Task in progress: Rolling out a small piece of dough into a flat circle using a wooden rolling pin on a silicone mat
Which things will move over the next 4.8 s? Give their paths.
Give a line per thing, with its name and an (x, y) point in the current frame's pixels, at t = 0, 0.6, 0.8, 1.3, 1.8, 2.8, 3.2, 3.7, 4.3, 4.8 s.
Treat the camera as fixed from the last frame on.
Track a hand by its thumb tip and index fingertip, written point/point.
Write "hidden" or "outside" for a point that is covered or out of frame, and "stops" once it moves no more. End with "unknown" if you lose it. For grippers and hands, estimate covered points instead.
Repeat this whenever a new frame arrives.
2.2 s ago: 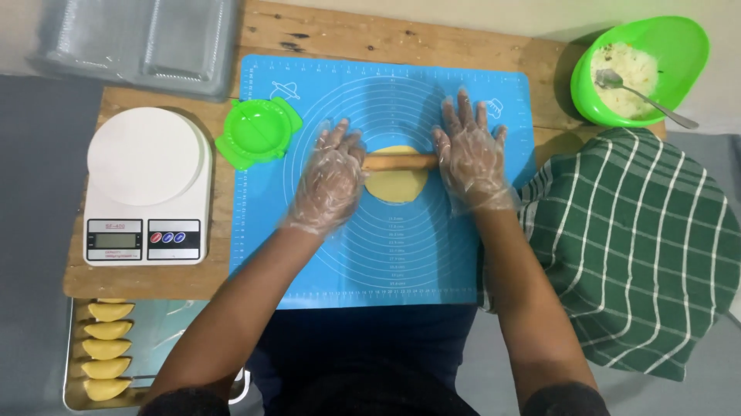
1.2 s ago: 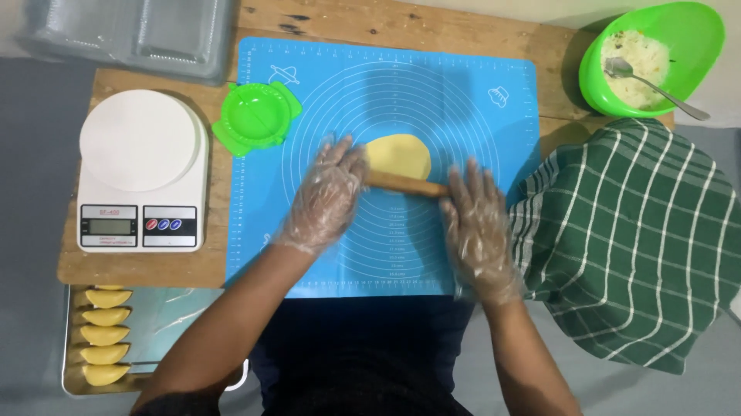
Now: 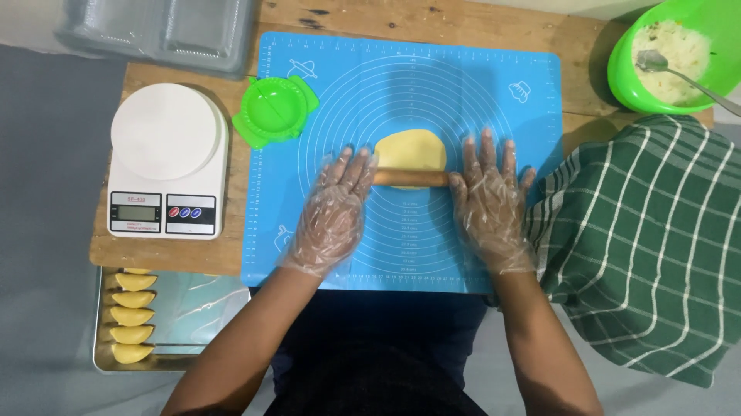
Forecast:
wooden rolling pin: (412, 178) (417, 157) (416, 143) (411, 166) (412, 183) (420, 132) (420, 154) (418, 178) (416, 160) (417, 181)
left hand: (366, 192)/(376, 159) (386, 134)/(371, 99) (385, 109)/(374, 70) (375, 171)/(371, 127) (377, 203)/(374, 156) (393, 82)/(383, 40) (399, 137)/(388, 96) (386, 193)/(387, 148) (387, 147)/(379, 107) (391, 199)/(389, 153)
right hand: (451, 176)/(468, 142) (456, 139)/(469, 108) (458, 116)/(475, 85) (452, 158)/(470, 124) (453, 189)/(468, 153) (455, 98)/(476, 65) (452, 138)/(467, 103) (443, 199)/(468, 153) (450, 138)/(458, 105) (450, 177)/(472, 141)

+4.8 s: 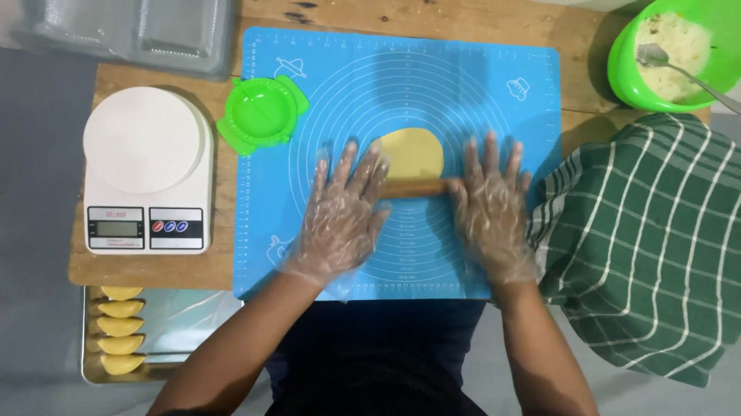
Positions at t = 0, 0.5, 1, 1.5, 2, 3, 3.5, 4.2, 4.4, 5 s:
wooden rolling pin: (415, 187) (424, 157) (423, 171) (413, 190) (410, 153) (415, 148) (417, 179) (406, 173) (408, 186) (412, 177)
left hand: (388, 207)/(385, 160) (403, 119)/(389, 79) (406, 169)/(400, 117) (371, 201)/(360, 175) (381, 109)/(369, 62) (397, 111)/(378, 57) (391, 167)/(379, 122) (377, 169)/(366, 126) (377, 202)/(371, 154) (384, 164)/(368, 124)
right hand: (448, 183)/(471, 144) (456, 129)/(479, 93) (452, 159)/(470, 122) (462, 184)/(468, 147) (451, 135)/(466, 93) (449, 123)/(462, 78) (444, 190)/(463, 148) (437, 163)/(449, 126) (439, 196)/(451, 153) (444, 177)/(453, 137)

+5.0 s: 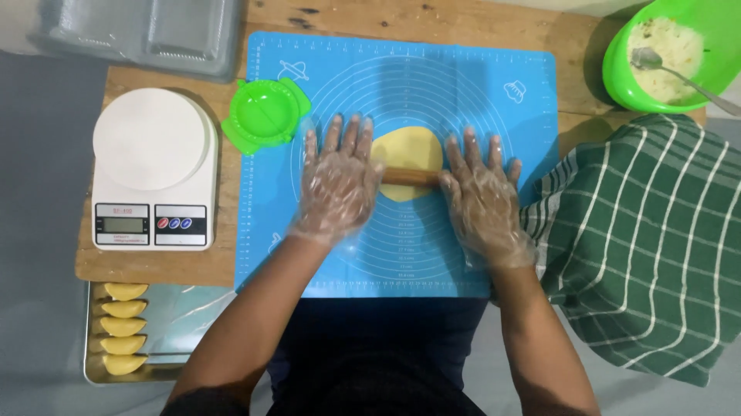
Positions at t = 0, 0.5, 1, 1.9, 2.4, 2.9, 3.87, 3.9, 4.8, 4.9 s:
wooden rolling pin: (411, 177) (413, 143) (416, 140) (412, 161) (401, 132) (408, 151) (404, 167) (405, 165) (415, 199) (412, 191)
left hand: (384, 163)/(368, 125) (396, 85)/(389, 45) (396, 76)/(383, 32) (386, 141)/(366, 102) (366, 103)/(347, 60) (386, 132)/(370, 93) (372, 145)/(364, 109) (373, 136)/(362, 100) (380, 223)/(374, 177) (379, 199)/(368, 152)
right hand: (442, 176)/(452, 138) (447, 117)/(469, 80) (447, 102)/(471, 61) (440, 135)/(456, 100) (416, 79)/(418, 37) (433, 114)/(448, 77) (439, 164)/(450, 130) (441, 155)/(451, 123) (448, 218)/(461, 176) (448, 202)/(459, 163)

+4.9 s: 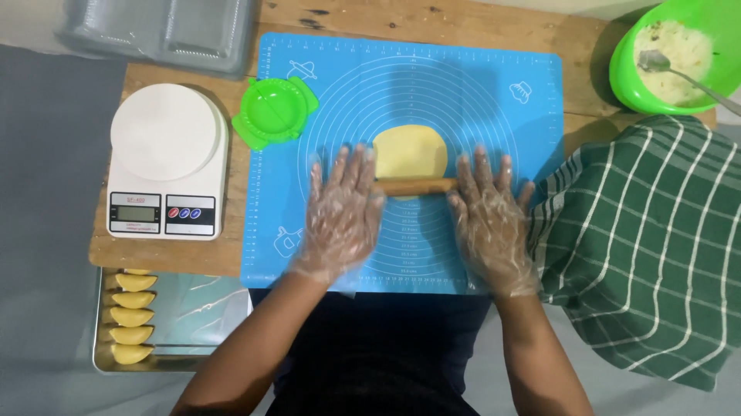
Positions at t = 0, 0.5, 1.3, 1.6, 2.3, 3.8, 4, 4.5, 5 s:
wooden rolling pin: (415, 186) (409, 143) (407, 168) (409, 167) (413, 131) (418, 153) (416, 165) (411, 190) (410, 156)
left hand: (381, 193)/(372, 148) (381, 87)/(364, 47) (379, 155)/(368, 107) (376, 153)/(368, 107) (390, 75)/(371, 31) (393, 132)/(392, 95) (389, 156)/(391, 119) (375, 186)/(377, 166) (380, 122)/(372, 87)
right hand: (450, 198)/(462, 160) (446, 119)/(466, 80) (437, 174)/(457, 130) (435, 171)/(455, 135) (436, 84)/(458, 46) (448, 131)/(463, 98) (443, 167)/(461, 132) (434, 217)/(456, 174) (444, 133)/(462, 101)

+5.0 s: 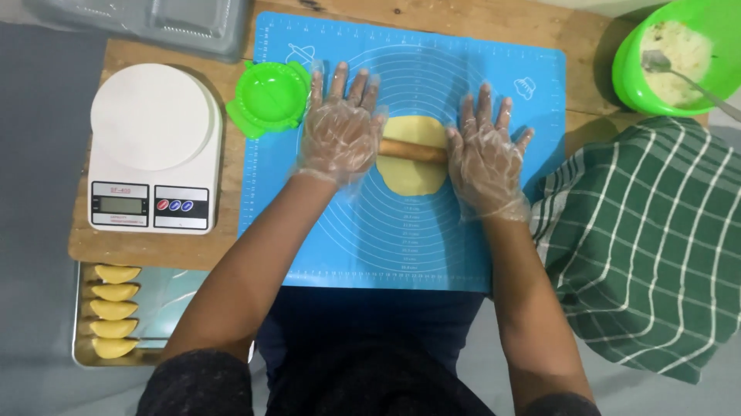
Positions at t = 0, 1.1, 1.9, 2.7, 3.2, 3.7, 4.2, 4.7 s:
wooden rolling pin: (413, 151) (420, 200) (414, 162) (415, 149) (409, 186) (421, 157) (427, 159) (426, 185)
left hand: (384, 115)/(375, 78) (376, 231)/(380, 186) (384, 135)/(381, 94) (394, 105)/(384, 64) (382, 188)/(380, 142) (398, 128)/(393, 88) (407, 143)/(406, 96) (397, 175)/(408, 144)
right hand: (450, 129)/(468, 97) (448, 223)/(467, 182) (447, 150)/(467, 116) (449, 125)/(466, 93) (431, 222)/(453, 175) (450, 144)/(467, 106) (454, 140)/(470, 106) (441, 215)/(474, 173)

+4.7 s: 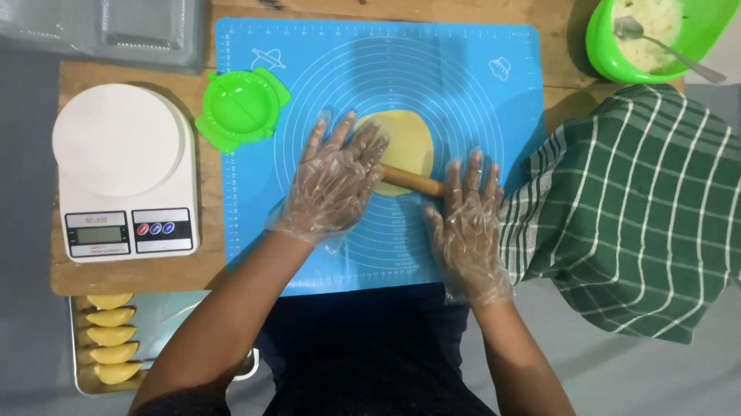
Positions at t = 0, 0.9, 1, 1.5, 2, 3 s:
wooden rolling pin: (409, 180) (384, 141) (382, 141) (377, 171) (378, 193) (382, 187)
left hand: (378, 174)/(386, 140) (360, 92)/(343, 44) (362, 94)/(352, 42) (347, 144)/(343, 96) (347, 201)/(337, 154) (360, 197)/(353, 144)
right hand: (427, 209)/(457, 163) (421, 103)/(443, 64) (420, 107)/(444, 69) (411, 168)/(432, 123) (406, 210)/(420, 164) (411, 215)/(420, 167)

